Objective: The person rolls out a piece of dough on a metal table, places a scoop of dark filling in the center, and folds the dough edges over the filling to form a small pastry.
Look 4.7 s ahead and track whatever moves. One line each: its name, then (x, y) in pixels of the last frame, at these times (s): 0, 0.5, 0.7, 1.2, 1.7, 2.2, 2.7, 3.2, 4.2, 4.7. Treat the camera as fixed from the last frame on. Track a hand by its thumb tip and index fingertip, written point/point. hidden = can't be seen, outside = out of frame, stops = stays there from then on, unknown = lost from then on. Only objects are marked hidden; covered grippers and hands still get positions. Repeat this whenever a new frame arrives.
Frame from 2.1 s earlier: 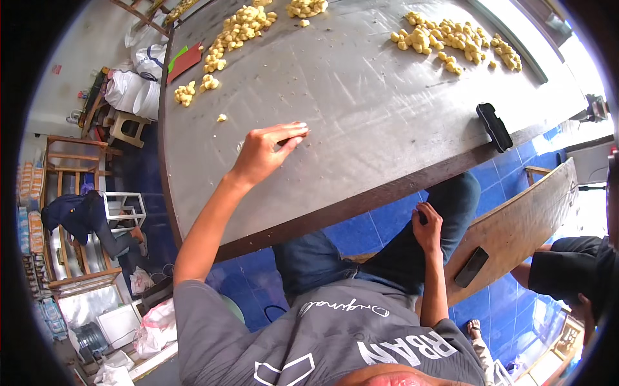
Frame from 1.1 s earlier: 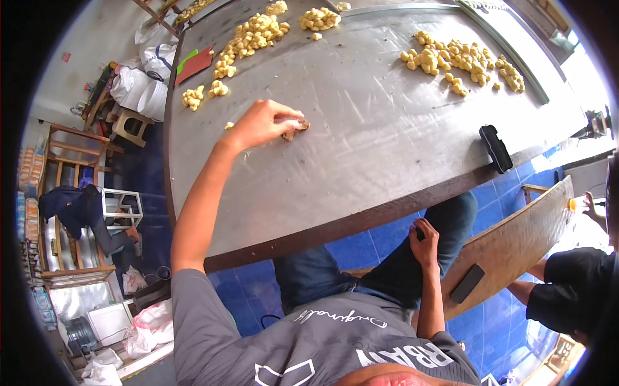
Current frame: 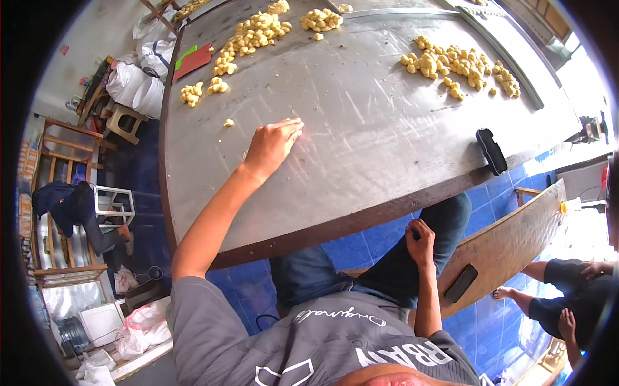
dark brown filling lump: (286, 127) (279, 127) (272, 129) (271, 128) hidden hidden hidden (275, 128) (289, 120) (288, 126)
left hand: (300, 134)/(301, 125) (279, 128)/(286, 114) (272, 134)/(284, 113) (277, 135)/(287, 120) (285, 126)/(288, 120) (285, 126)/(291, 121) (285, 137)/(289, 123) (275, 132)/(270, 106) (202, 137)/(199, 127) (220, 95)/(229, 83)
right hand: (408, 229)/(410, 224) (408, 229)/(410, 223) (409, 228)/(411, 224) (410, 227)/(411, 223) (408, 227)/(409, 223) (420, 231)/(420, 225) (398, 165)/(396, 156) (283, 120)/(287, 101) (281, 116)/(280, 112) (284, 128)/(280, 114)

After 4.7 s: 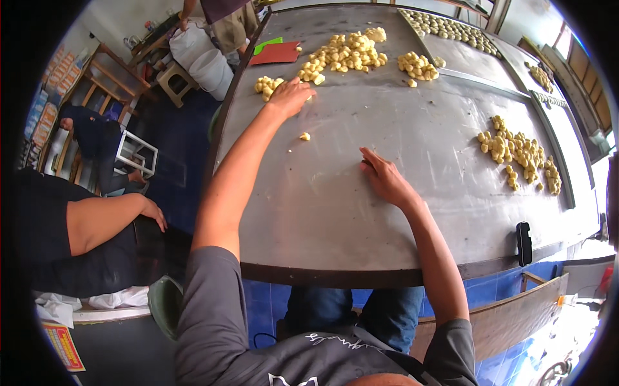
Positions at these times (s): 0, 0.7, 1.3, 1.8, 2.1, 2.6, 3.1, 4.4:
dark brown filling lump: (367, 164) (423, 139) (428, 143) stops
left hand: (300, 100)/(313, 93) (345, 153)/(350, 120) (379, 149)/(368, 103) (375, 137)/(360, 92) (385, 138)/(375, 93) unknown
right hand: (363, 166)/(362, 149) (436, 131)/(427, 119) (439, 135)/(433, 124) stops

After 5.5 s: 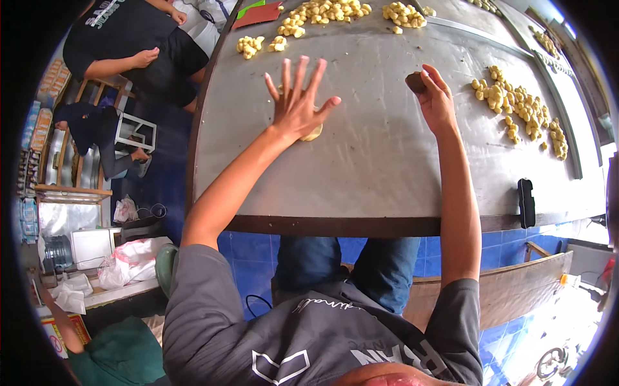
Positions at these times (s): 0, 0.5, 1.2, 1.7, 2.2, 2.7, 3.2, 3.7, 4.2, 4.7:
dark brown filling lump: (416, 82) (419, 80) (419, 80) (418, 80) (417, 79) (390, 92) (385, 115) (379, 118) hidden hidden
pale yellow dough piece (pastry wrapper): (311, 131) (311, 137) (314, 145) (312, 140) (309, 135) (307, 130) stops
left hand: (338, 101)/(322, 63) (342, 107)/(329, 67) (361, 106)/(353, 68) unknown
right hand: (423, 72)/(419, 64) (430, 72)/(424, 63) (430, 70)/(424, 62) (427, 70)/(422, 62) (427, 71)/(421, 62) (379, 96)/(379, 84) (380, 119)/(378, 104) (375, 116)/(373, 103) (385, 140)/(380, 130) (375, 130)/(375, 122)

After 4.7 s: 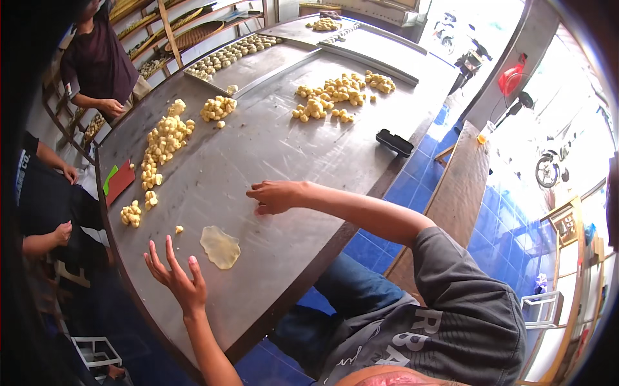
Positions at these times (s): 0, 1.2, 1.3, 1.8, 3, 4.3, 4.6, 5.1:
right hand: (261, 209)/(256, 205) (229, 244)/(213, 237) (226, 245)/(210, 237) (223, 258)/(209, 247) (229, 260)/(222, 253) (213, 232)/(205, 222) (210, 233)/(206, 234) (216, 231)/(205, 231)

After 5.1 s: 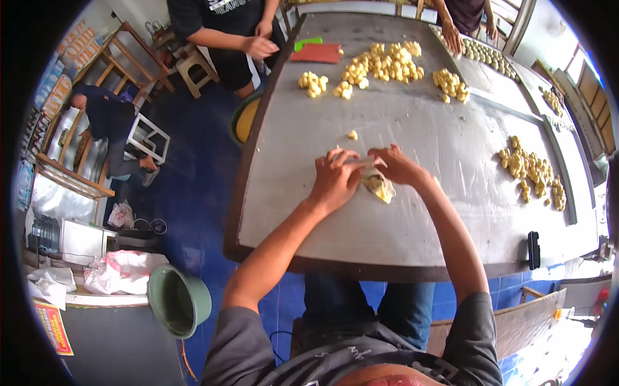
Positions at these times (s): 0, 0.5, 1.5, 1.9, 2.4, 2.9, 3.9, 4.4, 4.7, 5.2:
pale yellow dough piece (pastry wrapper): (377, 183) (376, 181) (380, 185) (378, 188) (379, 186) (377, 187) (376, 170) (380, 169) (373, 164) (379, 158)
left hand: (359, 173)/(363, 167) (359, 166)/(360, 162) (373, 165)/(371, 162) (373, 178)/(373, 165) (373, 177)/(372, 159) (380, 194)/(377, 179) (378, 182)/(374, 150) (382, 180)/(373, 146) (378, 176)/(372, 147) (373, 173)/(382, 143)
right hand: (377, 166)/(367, 157) (376, 165)/(373, 166) (381, 167)/(372, 155) (383, 178)/(375, 170) (392, 184)/(392, 164) (397, 180)/(397, 164) (368, 134)/(360, 136) (391, 169)/(384, 169) (384, 165)/(378, 164) (375, 165)/(368, 156)

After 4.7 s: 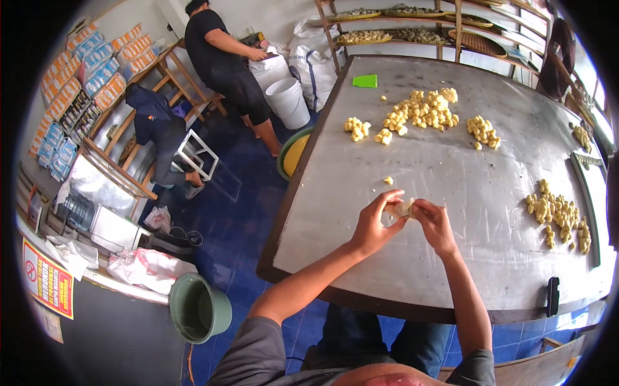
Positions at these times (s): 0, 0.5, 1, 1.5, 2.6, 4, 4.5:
pale yellow dough piece (pastry wrapper): (403, 208) (409, 203) (408, 205) (411, 208) hidden (416, 206) (417, 206)
left hand: (407, 220)/(403, 192) (403, 217)/(411, 189) (405, 215)/(402, 184) (403, 211)/(402, 187) (417, 239)/(424, 203) (309, 163)/(297, 146) (393, 188)/(389, 171)
right hand: (413, 210)/(409, 209) (405, 209)/(400, 201) (420, 207)/(416, 202) (421, 209)/(418, 203) (434, 202)/(428, 200) (428, 202)/(421, 201) (424, 204)/(421, 200)

